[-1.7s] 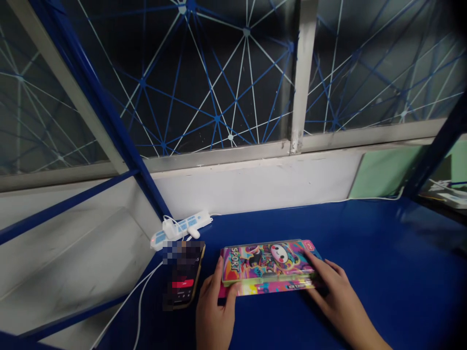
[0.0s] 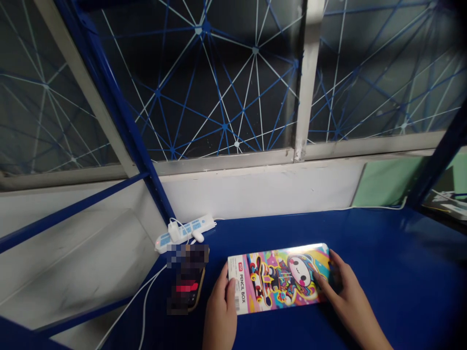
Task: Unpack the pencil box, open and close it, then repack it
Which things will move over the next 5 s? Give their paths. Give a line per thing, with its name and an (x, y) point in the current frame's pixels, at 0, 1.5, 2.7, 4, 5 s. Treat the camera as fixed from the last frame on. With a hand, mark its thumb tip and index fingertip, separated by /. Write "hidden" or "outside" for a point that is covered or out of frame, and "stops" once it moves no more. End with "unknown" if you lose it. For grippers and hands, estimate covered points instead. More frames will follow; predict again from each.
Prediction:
green cartoon pencil box: hidden (254, 272) (265, 265) (267, 250) (265, 250)
colorful printed backing card: (281, 279) (323, 268) (336, 251) hidden (283, 266)
clear plastic blister tray: hidden (253, 271) (264, 267) (272, 250) (269, 250)
left hand: (231, 280)/(228, 264) (233, 276)/(229, 259) (271, 287)/(266, 258) (269, 263)/(266, 244) (273, 266)/(268, 249)
right hand: (319, 273)/(328, 252) (316, 288)/(295, 269) (322, 278)/(304, 263) unknown

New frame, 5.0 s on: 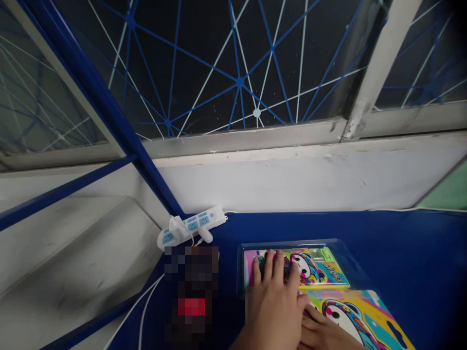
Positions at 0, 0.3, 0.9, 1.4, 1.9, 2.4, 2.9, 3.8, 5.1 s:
green cartoon pencil box: (295, 268) (294, 269) (295, 266) (296, 267) (311, 265) outside outside outside outside
colorful printed backing card: (339, 321) (312, 336) outside stops
left hand: (310, 297)/(300, 266) (293, 280)/(294, 262) (300, 288)/(287, 255) (294, 280)/(283, 251) (296, 287)/(282, 263) outside outside outside/(247, 307) outside/(271, 309)
right hand: outside (322, 313)/(305, 302) (322, 275)/(310, 251) (322, 279)/(317, 251) (344, 276)/(332, 259) outside outside/(364, 345) outside/(378, 338) outside/(379, 329)

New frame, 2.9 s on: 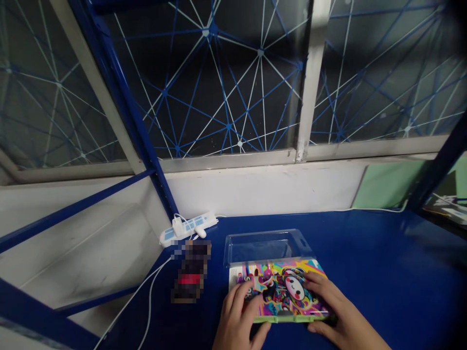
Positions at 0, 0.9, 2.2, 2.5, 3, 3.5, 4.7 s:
green cartoon pencil box: (283, 295) (285, 304) (288, 302) (289, 299) (289, 302) (288, 300) (272, 284)
left hand: (259, 319)/(262, 298) (255, 328)/(230, 267) (267, 328)/(247, 274) (257, 325)/(240, 271) (254, 316)/(236, 282) (250, 305)/(240, 283) (252, 302)/(246, 280)
right hand: (312, 322)/(303, 286) (318, 292)/(311, 280) (321, 322)/(315, 279) (321, 314)/(328, 268) (320, 315)/(322, 277) (321, 312)/(317, 286) (267, 289)/(274, 278)

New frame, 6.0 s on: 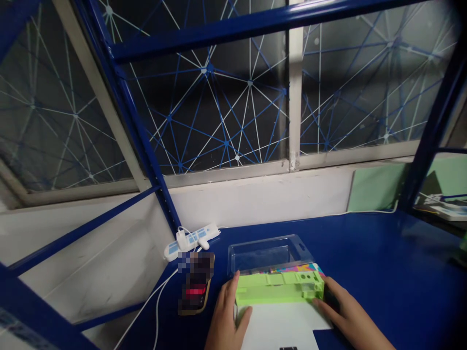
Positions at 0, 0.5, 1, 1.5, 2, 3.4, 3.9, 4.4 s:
green cartoon pencil box: (280, 294) (281, 298) (283, 295) (281, 300) (284, 301) (266, 262) (266, 256) (264, 252)
colorful printed backing card: (288, 269) (288, 269) (288, 269) (288, 269) (288, 269) (288, 269) (294, 279) (299, 289)
left hand: (242, 306)/(237, 275) (236, 300)/(238, 277) (241, 303)/(236, 277) (240, 296)/(236, 283) (256, 332)/(241, 285) unknown
right hand: (316, 299)/(313, 278) (334, 346)/(314, 274) (320, 308)/(313, 280) (319, 313)/(317, 274) (321, 312)/(316, 280) (292, 266)/(288, 253) unknown

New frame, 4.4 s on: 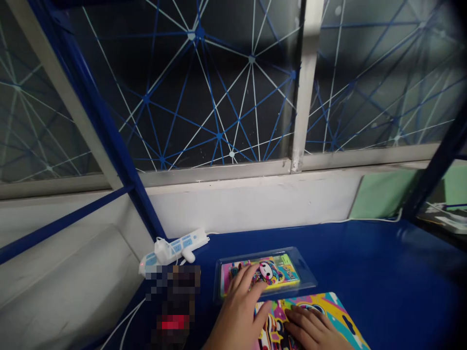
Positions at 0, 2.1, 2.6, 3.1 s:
green cartoon pencil box: (261, 274) hidden hidden (260, 285)
colorful printed backing card: (303, 324) (366, 286) (352, 286) (339, 290)
clear plastic blister tray: (266, 275) hidden hidden (260, 284)
right hand: outside/(282, 323) (333, 251)/(345, 263) (325, 253)/(335, 263) (319, 255)/(330, 269)

